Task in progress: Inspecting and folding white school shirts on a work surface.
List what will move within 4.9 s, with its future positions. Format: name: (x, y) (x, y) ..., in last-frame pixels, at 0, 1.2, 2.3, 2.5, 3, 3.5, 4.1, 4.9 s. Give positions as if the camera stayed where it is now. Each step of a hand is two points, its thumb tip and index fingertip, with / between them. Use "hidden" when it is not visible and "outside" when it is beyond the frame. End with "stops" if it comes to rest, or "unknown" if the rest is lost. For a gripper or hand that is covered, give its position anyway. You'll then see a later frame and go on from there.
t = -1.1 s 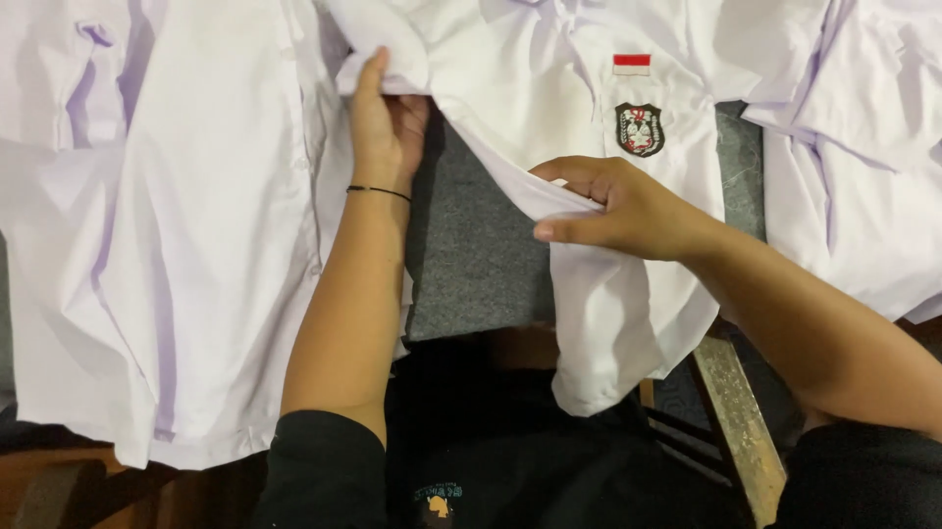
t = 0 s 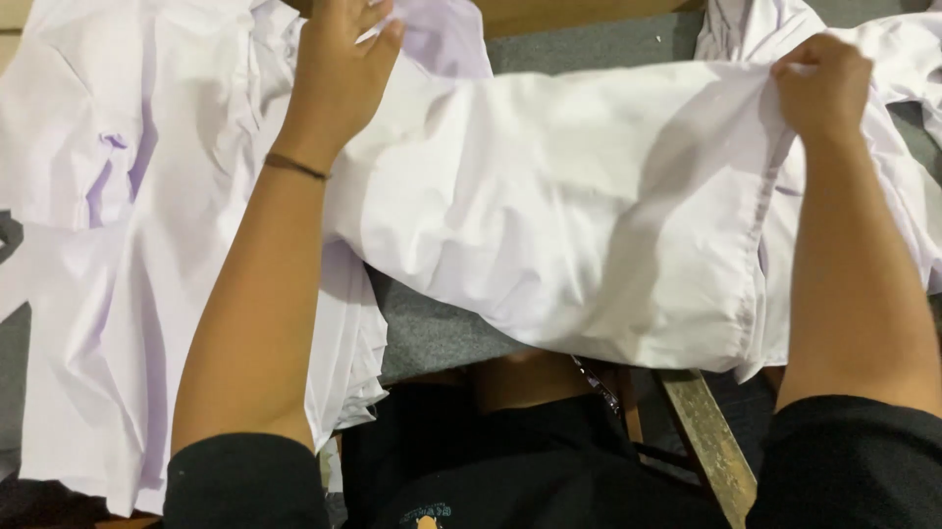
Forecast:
white short-sleeved school shirt: (559, 206) (509, 219) (520, 246) (519, 222) (521, 248) (527, 240) (522, 242) (530, 228)
left hand: (389, 30)/outside (270, 289)/(267, 258) (324, 123)/(340, 96) (308, 82)/(324, 60) (362, 94)/(325, 90) (363, 111)/(354, 72) (326, 129)/(338, 84) (461, 238)/(458, 187)
right hand: (791, 69)/(785, 69) (752, 79)/(761, 98) (694, 93)/(711, 105) (714, 74)/(728, 88) (686, 101)/(703, 111) (697, 99)/(705, 106) (686, 85)/(695, 89) (526, 254)/(514, 239)

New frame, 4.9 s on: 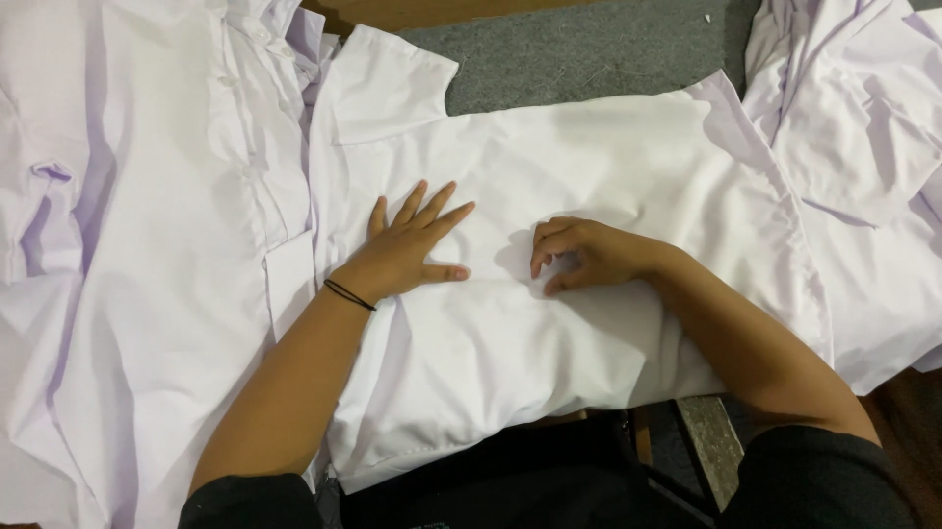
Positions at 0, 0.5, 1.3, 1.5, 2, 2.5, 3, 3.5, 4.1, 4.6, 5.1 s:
white short-sleeved school shirt: (552, 264) (547, 265) (542, 263) (545, 266) (544, 265) (542, 264) (537, 260) (536, 269) (532, 263) (534, 264) (550, 256)
left hand: (472, 275)/(469, 210) (468, 272)/(468, 209) (460, 271)/(460, 211) (458, 269)/(458, 211) (454, 271)/(453, 215) (423, 246)/(414, 202) (427, 238)/(406, 184) (425, 239)/(408, 184) (435, 230)/(417, 176) stops
right hand: (546, 294)/(533, 276) (541, 246)/(540, 242) (478, 194)/(448, 166) (567, 95)/(563, 54) (565, 108)/(566, 70) (473, 164)/(464, 135) (533, 216)/(517, 181) (724, 84)/(719, 70) (723, 76)/(719, 75) (737, 76)/(723, 67) (571, 185)/(575, 140)

